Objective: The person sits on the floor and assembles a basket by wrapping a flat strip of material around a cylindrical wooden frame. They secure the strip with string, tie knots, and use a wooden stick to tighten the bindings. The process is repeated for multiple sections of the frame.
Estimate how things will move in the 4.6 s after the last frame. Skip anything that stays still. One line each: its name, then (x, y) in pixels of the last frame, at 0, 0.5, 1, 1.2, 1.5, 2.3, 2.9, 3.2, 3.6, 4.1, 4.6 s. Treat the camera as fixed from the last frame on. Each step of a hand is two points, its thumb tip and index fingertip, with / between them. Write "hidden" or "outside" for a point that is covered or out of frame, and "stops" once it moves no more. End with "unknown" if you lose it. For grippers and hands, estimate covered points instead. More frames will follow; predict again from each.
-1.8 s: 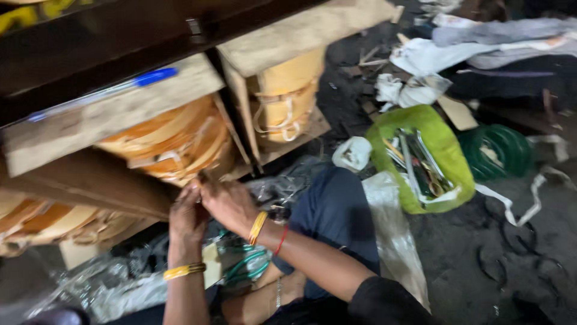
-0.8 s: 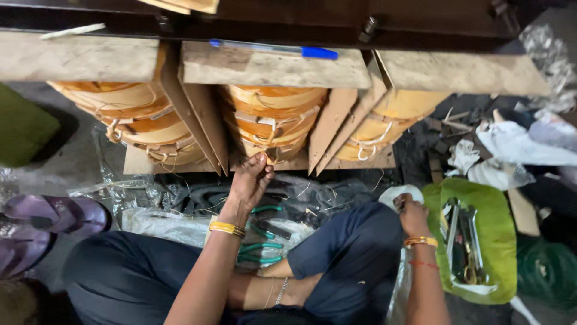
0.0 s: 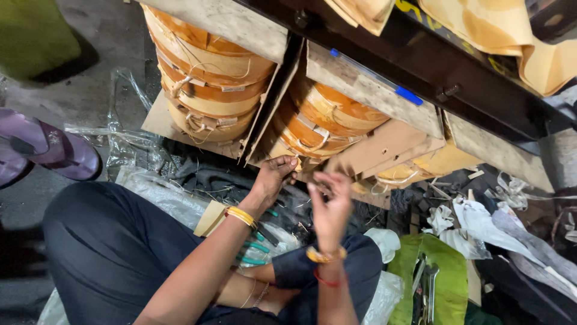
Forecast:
left hand: (295, 162)/(298, 165) (296, 163)/(299, 162) (297, 165)/(299, 163) (296, 164)/(296, 162) (293, 165)/(294, 162) (293, 166)/(291, 162) (281, 172)/(284, 163) (292, 165)/(292, 159) (298, 163)/(294, 158) (289, 156)/(286, 150) (267, 204)/(262, 181)
right hand: (312, 187)/(328, 179) (303, 165)/(303, 159) (304, 168)/(305, 161) (300, 182)/(305, 169) (296, 195)/(300, 177) (290, 179)/(302, 158) (302, 163)/(300, 161) (304, 165)/(303, 161) (302, 183)/(306, 163) (280, 207)/(281, 198) (236, 198)/(231, 187)

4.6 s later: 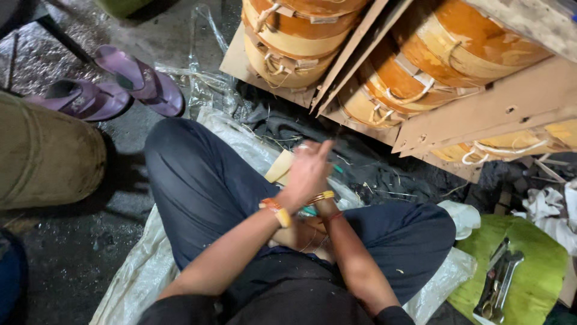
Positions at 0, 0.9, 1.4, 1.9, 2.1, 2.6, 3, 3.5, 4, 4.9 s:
small tan paper piece: (281, 166) (376, 193) (436, 252) (425, 265) (427, 267) (422, 267) (420, 263) (433, 260) (390, 251) (391, 225)
left hand: (336, 163)/(333, 137) (364, 175)/(363, 166) (430, 241)/(437, 230) (423, 242)/(430, 248) (432, 259)/(441, 252) (427, 255)/(429, 253) (416, 246)/(426, 250) (416, 253)/(423, 252) (395, 252)/(391, 243) (381, 214)/(393, 223)
right hand: (304, 153)/(301, 142) (394, 208)/(395, 195) (465, 275)/(467, 264) (462, 296)/(459, 284) (449, 285)/(457, 280) (450, 285)/(450, 283) (453, 285)/(448, 279) (477, 269)/(487, 266) (430, 217)/(458, 204) (459, 243)/(463, 240)

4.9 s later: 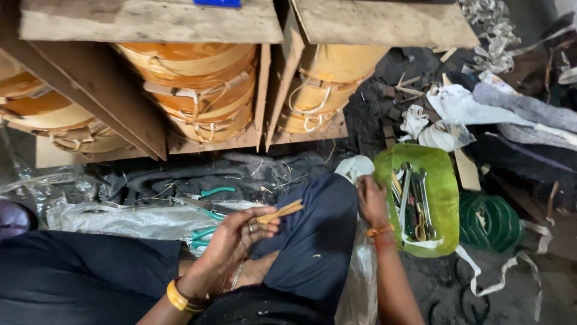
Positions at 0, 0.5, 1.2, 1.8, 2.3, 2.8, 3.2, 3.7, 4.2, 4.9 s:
small tan paper piece: (280, 212) (298, 203) (307, 178) (313, 106) (315, 114) (315, 114) (319, 117) (310, 121) (319, 121) (320, 116)
left hand: (253, 214)/(271, 213) (300, 182)/(303, 177) (311, 158)/(312, 145) (305, 120)/(297, 99) (308, 122)/(304, 114) (308, 125)/(307, 110) (314, 126)/(310, 109) (309, 128)/(307, 118) (304, 118)/(297, 114) (306, 118)/(308, 109)
right hand: (359, 185)/(361, 181) (371, 196)/(379, 180) (327, 165)/(329, 154) (321, 114)/(321, 107) (319, 121)/(319, 112) (317, 118)/(318, 110) (322, 126)/(323, 124) (304, 112)/(303, 104) (319, 109)/(320, 102) (320, 120)/(328, 111)

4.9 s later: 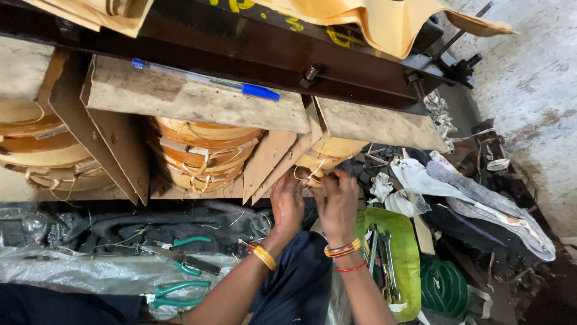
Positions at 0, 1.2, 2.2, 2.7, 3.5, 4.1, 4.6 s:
small tan paper piece: (313, 181) (306, 168) (318, 182) (310, 175) (316, 171) (322, 183) (318, 179)
left hand: (300, 182)/(303, 174) (304, 179)/(296, 178) (303, 179)/(308, 173) (305, 179)/(302, 178) stops
right hand: (314, 186)/(321, 178) (321, 182)/(319, 174) (322, 189)/(326, 191) (312, 176)/(309, 179) (318, 173)/(317, 165) (324, 189)/(327, 194) (330, 173)/(330, 171)

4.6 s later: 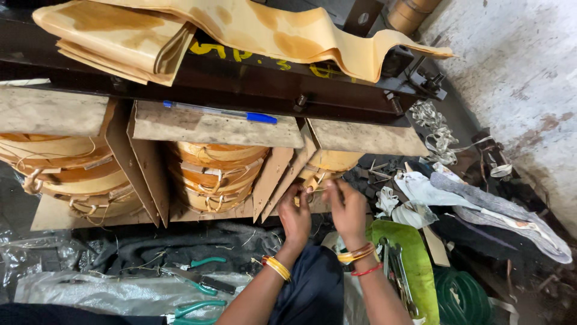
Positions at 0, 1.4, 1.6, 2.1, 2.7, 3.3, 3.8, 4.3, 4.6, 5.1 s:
small tan paper piece: (316, 191) (316, 196) (319, 196) (319, 194) (319, 194) (309, 186) (299, 184) (305, 177) (301, 185) (302, 192)
right hand: (325, 184)/(326, 183) (353, 230)/(353, 219) (345, 259)/(340, 247) (345, 260)/(340, 253) (331, 211)/(326, 206) (321, 198)/(310, 187) (311, 186)/(304, 178) (318, 192)/(306, 181) (312, 190)/(307, 180) (319, 203)/(305, 195)

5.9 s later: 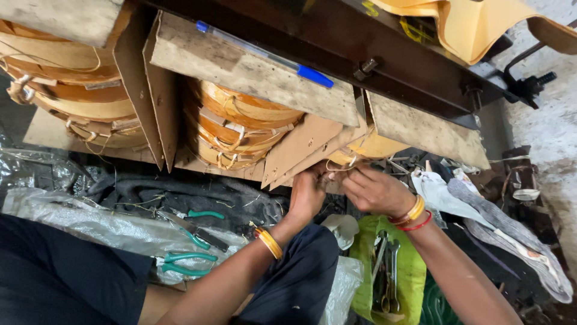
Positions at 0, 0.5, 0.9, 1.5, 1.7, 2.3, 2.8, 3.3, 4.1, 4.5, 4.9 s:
small tan paper piece: (334, 170) (329, 168) (334, 165) (337, 157) (338, 158) (336, 170) hidden hidden hidden hidden hidden
long tan paper strip: (464, 25) (464, 25) (464, 25) (464, 25) (464, 25) (464, 25) (464, 25) (464, 25) outside outside outside
left hand: (329, 176)/(333, 167) (329, 177)/(332, 171) (327, 171)/(326, 170) (332, 175)/(331, 168) (332, 172)/(336, 164) (328, 174)/(327, 171) (330, 176)/(333, 170) (315, 210)/(319, 200) (432, 94)/(503, 38) (385, 0)/outside outside
right hand: (349, 187)/(346, 178) (338, 175)/(332, 166) (359, 183)/(349, 176) (346, 176)/(340, 166) (349, 178)/(347, 170) (325, 203)/(337, 183) (347, 210)/(353, 178) outside (485, 94)/outside outside outside

